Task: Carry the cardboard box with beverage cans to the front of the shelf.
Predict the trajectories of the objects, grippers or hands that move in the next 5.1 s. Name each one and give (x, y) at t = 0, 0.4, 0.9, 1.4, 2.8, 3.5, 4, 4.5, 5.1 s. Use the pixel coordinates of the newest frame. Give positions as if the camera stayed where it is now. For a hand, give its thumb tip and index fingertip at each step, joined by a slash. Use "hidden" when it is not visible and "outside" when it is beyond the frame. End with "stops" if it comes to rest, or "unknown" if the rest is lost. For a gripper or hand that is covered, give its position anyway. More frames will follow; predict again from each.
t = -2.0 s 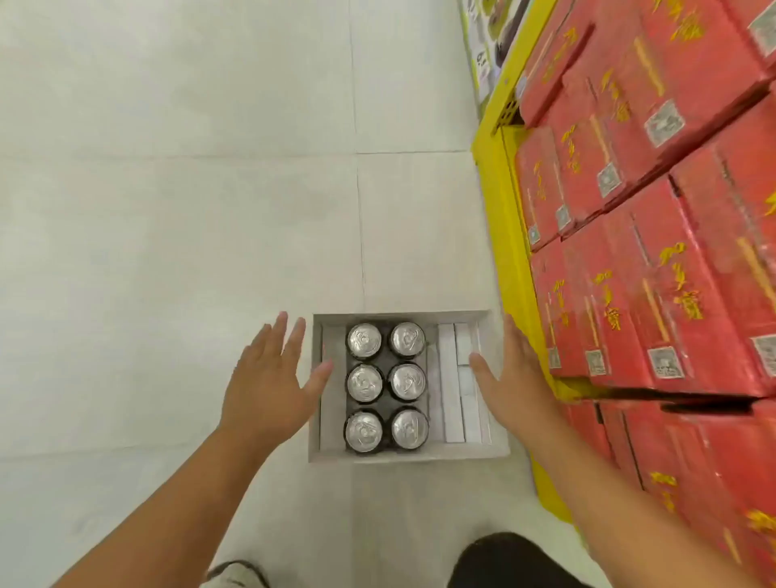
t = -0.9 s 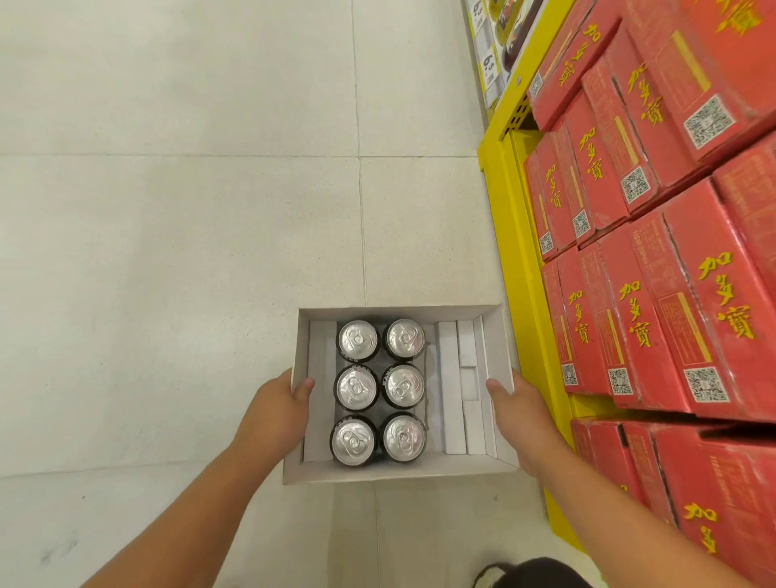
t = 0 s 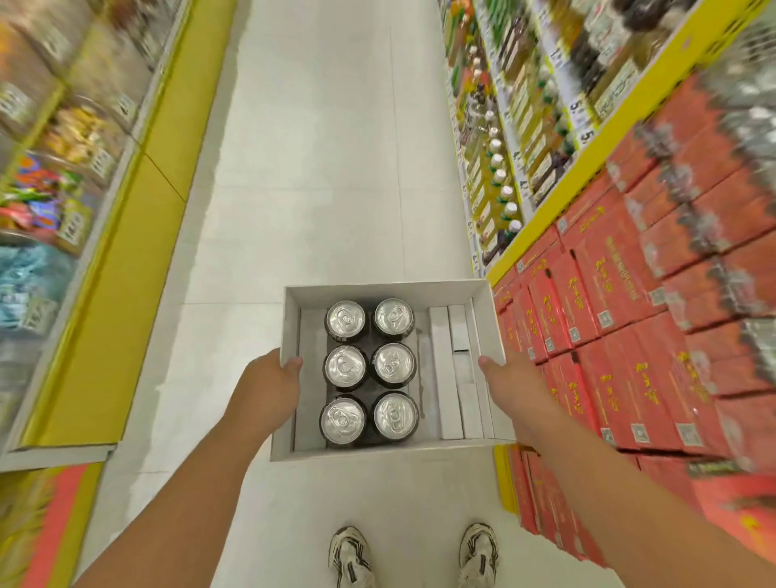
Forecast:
white cardboard box: (390, 369) (365, 244) (373, 51) outside outside outside outside outside outside
black Pepsi can: (346, 321) (322, 204) (335, 33) outside outside outside outside outside outside
black Pepsi can: (393, 319) (372, 206) (377, 36) outside outside outside outside outside outside
black Pepsi can: (344, 367) (319, 247) (335, 64) outside outside outside outside outside outside
black Pepsi can: (394, 365) (370, 241) (378, 53) outside outside outside outside outside outside
black Pepsi can: (343, 421) (316, 296) (334, 95) outside outside outside outside outside outside
black Pepsi can: (395, 416) (370, 290) (380, 85) outside outside outside outside outside outside
left hand: (293, 352)/(295, 369) (266, 230)/(266, 249) (291, 54)/(290, 71) outside outside outside outside outside outside
right hand: (487, 353)/(501, 338) (466, 241)/(470, 238) (458, 50)/(472, 57) outside outside outside outside outside outside

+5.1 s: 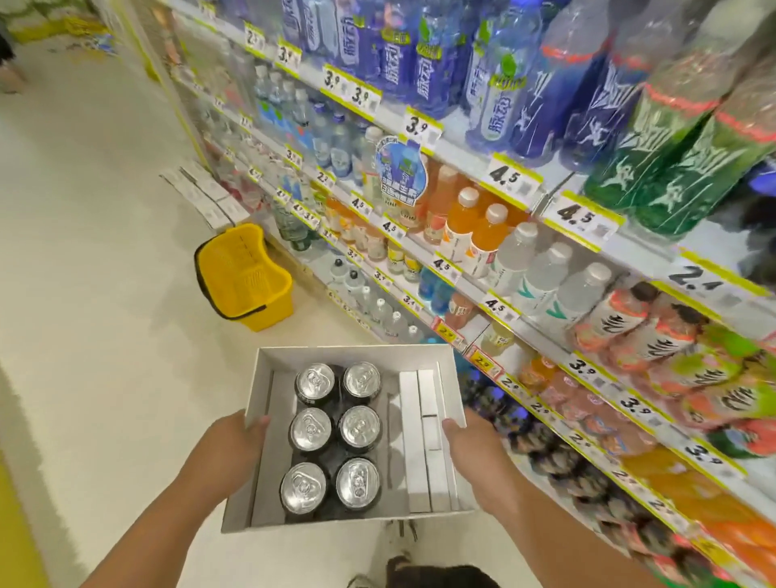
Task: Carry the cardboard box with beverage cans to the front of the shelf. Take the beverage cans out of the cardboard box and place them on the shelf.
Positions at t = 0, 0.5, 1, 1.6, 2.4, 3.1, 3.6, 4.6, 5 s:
white cardboard box: (353, 436) (334, 362) (347, 381) (372, 405) (380, 411) stops
black Pepsi can: (316, 384) (324, 322) (347, 348) (375, 381) (381, 386) (380, 386) (381, 386) (395, 345) (450, 282)
black Pepsi can: (361, 382) (354, 324) (367, 357) (388, 391) (394, 397) (393, 396) (393, 395) (425, 370) (503, 327)
black Pepsi can: (310, 430) (317, 318) (339, 346) (366, 389) stops
black Pepsi can: (360, 428) (342, 354) (352, 375) (377, 404) (383, 410) stops
black Pepsi can: (304, 487) (299, 370) (320, 376) (352, 405) (360, 411) stops
black Pepsi can: (358, 483) (330, 381) (338, 392) (365, 417) (372, 423) stops
left hand: (262, 414)/(264, 434) (284, 336)/(285, 344) (319, 347)/(318, 354) (353, 378)/(353, 383) (361, 385)/(359, 389) (384, 396)/(383, 381) (384, 397)/(384, 383) (400, 361)/(401, 338) (458, 305)/(460, 270)
right hand: (452, 424)/(441, 409) (406, 372)/(406, 361) (393, 404)/(398, 395) (406, 429)/(410, 422) (412, 432)/(417, 425) (391, 398)/(407, 394) (384, 398)/(398, 394) (414, 371)/(436, 362) (486, 326)/(517, 315)

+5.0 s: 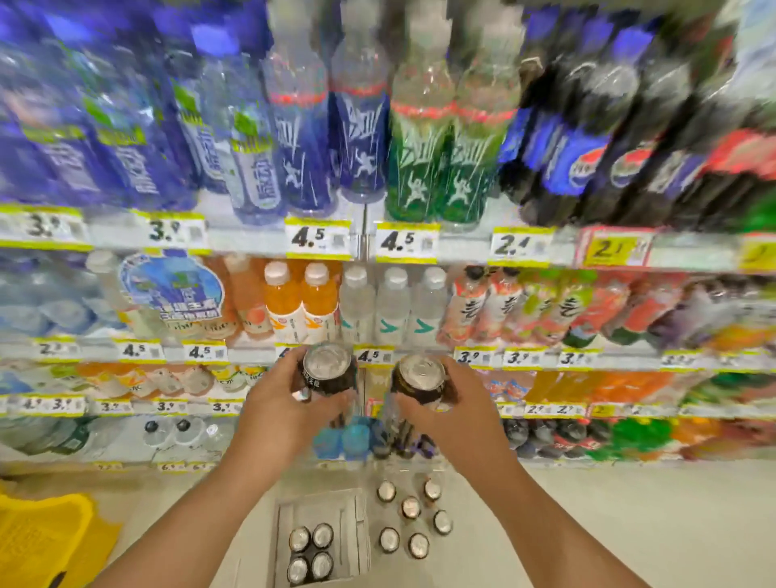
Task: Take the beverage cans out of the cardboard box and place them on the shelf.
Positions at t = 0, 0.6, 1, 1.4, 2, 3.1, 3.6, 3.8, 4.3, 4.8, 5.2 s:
black Pepsi can: (329, 382) (464, 208) outside outside outside outside outside outside outside outside outside
black Pepsi can: (417, 392) (590, 254) (757, 23) outside outside outside stops
left hand: (355, 400)/(330, 361) (521, 200)/(469, 147) outside outside outside outside outside outside outside outside outside
right hand: (397, 400)/(415, 367) (588, 238)/(588, 200) outside outside outside outside outside outside outside outside outside

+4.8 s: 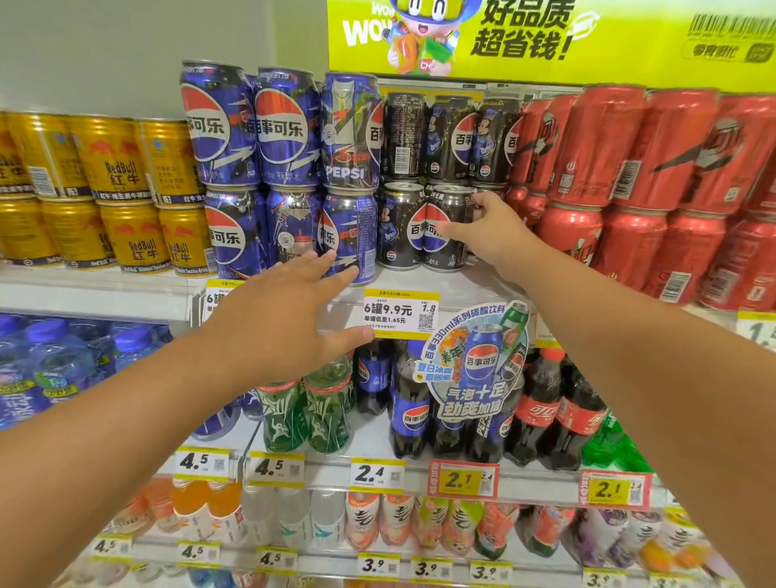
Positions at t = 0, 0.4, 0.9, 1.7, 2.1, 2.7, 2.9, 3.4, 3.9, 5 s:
black Pepsi can: hidden hidden hidden outside outside outside outside outside outside (216, 536)
black Pepsi can: hidden hidden hidden outside outside outside outside outside outside (340, 527)
left hand: (374, 329)/(359, 256) (383, 341)/(357, 267) (355, 415)/(333, 315) outside outside outside outside outside outside (264, 505)/(234, 458)
right hand: (442, 227)/(473, 202) (451, 245)/(466, 222) (393, 410)/(407, 326) outside outside outside outside outside outside (322, 547)/(338, 472)

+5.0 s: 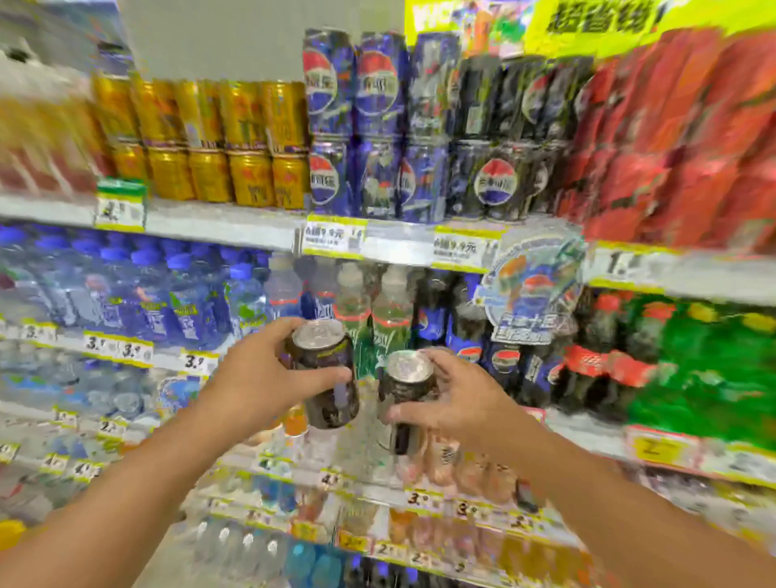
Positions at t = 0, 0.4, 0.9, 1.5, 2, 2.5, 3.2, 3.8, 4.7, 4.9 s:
black Pepsi can: (325, 373) (418, 221) (476, 111) (474, 122) (463, 137) (462, 152) (479, 166) (532, 94) (524, 109) (526, 110)
black Pepsi can: (406, 400) (490, 282) (536, 144) (510, 93) (473, 97) (476, 96) (471, 110) stops
left hand: (350, 379)/(326, 346) (457, 210)/(420, 191) (526, 79)/(480, 87) (527, 83)/(465, 86) (507, 103)/(470, 98) (507, 116)/(468, 111) (520, 123)/(492, 122) (494, 226)/(478, 171) (475, 231)/(461, 176) (467, 239)/(456, 183)
right hand: (390, 418)/(403, 373) (488, 271)/(492, 237) (522, 109)/(549, 102) (505, 45)/(538, 55) (461, 76)/(493, 87) (476, 73)/(509, 93) (474, 167)/(475, 153) (514, 82)/(528, 81) (505, 100)/(534, 100) (521, 103)/(563, 100)

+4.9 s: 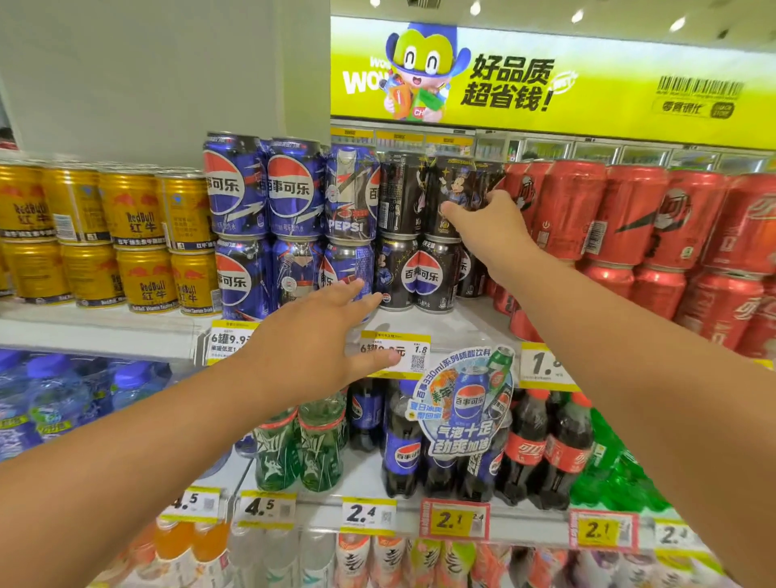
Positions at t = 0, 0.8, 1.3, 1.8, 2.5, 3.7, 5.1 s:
left hand: (399, 354)/(385, 283) (402, 472)/(358, 369) outside/(211, 517) outside outside outside outside
right hand: (445, 200)/(484, 195) (425, 461)/(426, 380) outside/(284, 499) outside outside outside outside

